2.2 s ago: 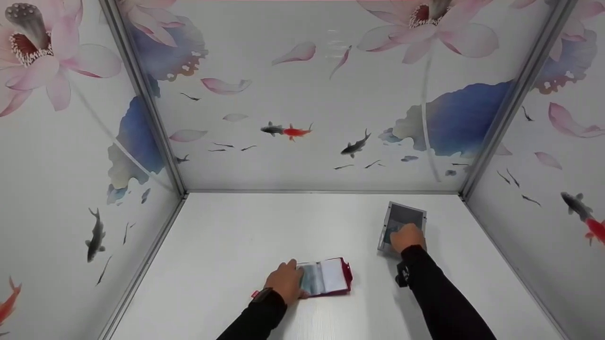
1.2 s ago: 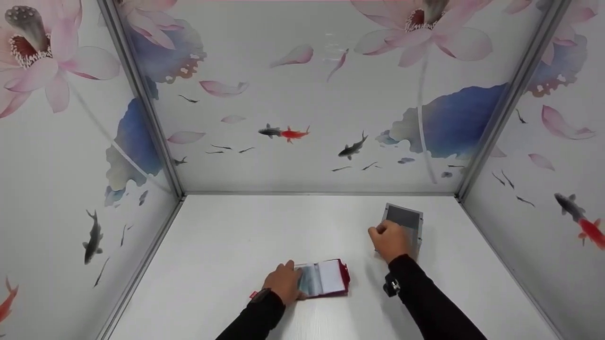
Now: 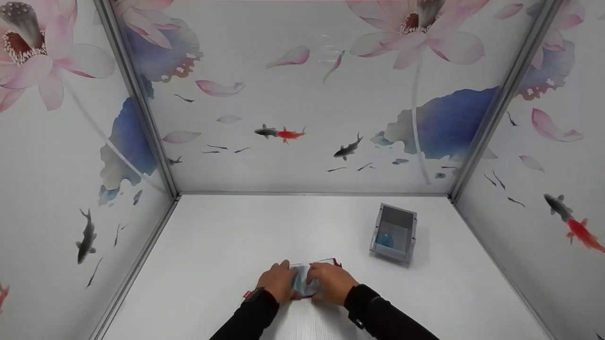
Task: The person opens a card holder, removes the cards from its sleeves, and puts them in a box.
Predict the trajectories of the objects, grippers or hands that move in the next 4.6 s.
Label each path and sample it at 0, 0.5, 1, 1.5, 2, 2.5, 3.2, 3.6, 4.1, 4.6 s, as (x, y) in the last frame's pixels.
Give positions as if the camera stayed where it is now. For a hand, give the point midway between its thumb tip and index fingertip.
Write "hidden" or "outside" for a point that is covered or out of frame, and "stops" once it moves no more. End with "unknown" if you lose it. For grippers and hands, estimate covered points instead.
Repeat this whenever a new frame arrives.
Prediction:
right hand: (315, 293) (314, 285) (321, 279) (328, 281) (319, 276) (315, 276) (316, 274) (315, 280) stops

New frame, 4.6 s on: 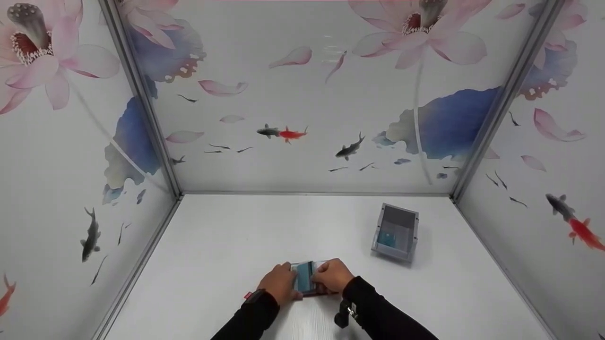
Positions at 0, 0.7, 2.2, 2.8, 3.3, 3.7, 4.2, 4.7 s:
teal card: (304, 277) (307, 277) (335, 259) (355, 250) (378, 236) (389, 231) stops
right hand: (318, 280) (320, 280) (346, 262) (366, 251) (390, 236) (401, 235) stops

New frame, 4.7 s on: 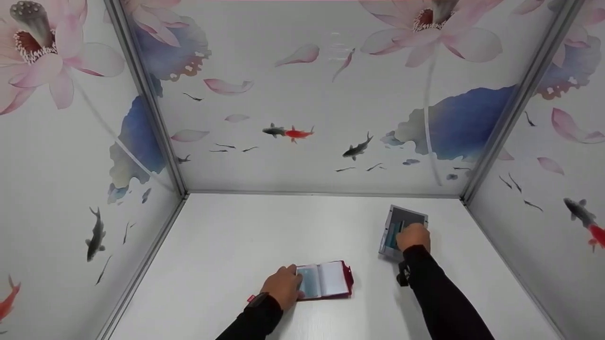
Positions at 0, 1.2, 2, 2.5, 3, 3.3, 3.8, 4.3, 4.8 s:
right hand: (406, 236) (403, 242) (397, 239) (360, 246) (323, 281) (320, 287) (318, 290) (319, 287) (326, 277)

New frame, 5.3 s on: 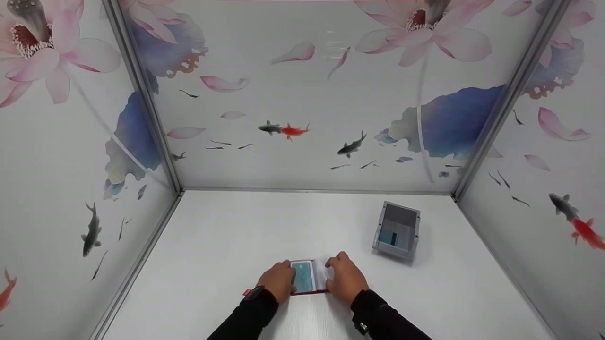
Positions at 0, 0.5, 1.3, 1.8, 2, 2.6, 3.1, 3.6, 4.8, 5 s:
teal card: (302, 277) (302, 277) (303, 276) (303, 275) (304, 276) (311, 273) (319, 267) (333, 262) (385, 234) (395, 230)
right hand: (331, 275) (321, 274) (316, 267) (317, 279) (317, 278) (322, 274) (330, 266) (343, 262) (395, 233) (403, 230)

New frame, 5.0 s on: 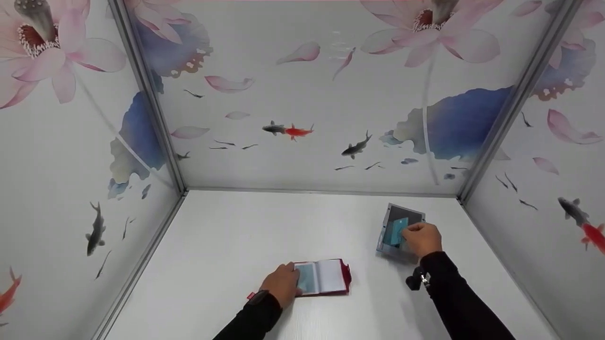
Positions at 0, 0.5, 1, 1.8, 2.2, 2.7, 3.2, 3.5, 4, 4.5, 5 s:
right hand: (407, 233) (406, 231) (401, 235) (400, 241) (400, 242) (400, 242) (389, 234) (368, 233) (332, 261) (317, 285) (317, 285)

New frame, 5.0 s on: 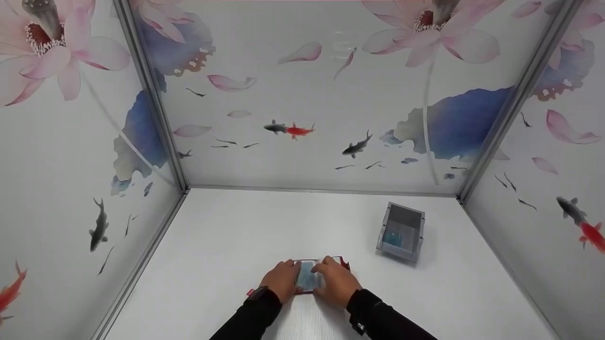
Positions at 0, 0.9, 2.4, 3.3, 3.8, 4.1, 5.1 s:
teal card: (305, 277) (305, 277) (306, 276) (306, 275) (306, 275) (309, 274) (327, 262)
right hand: (318, 282) (335, 273) (320, 269) (318, 275) (320, 275) (322, 273) (336, 259)

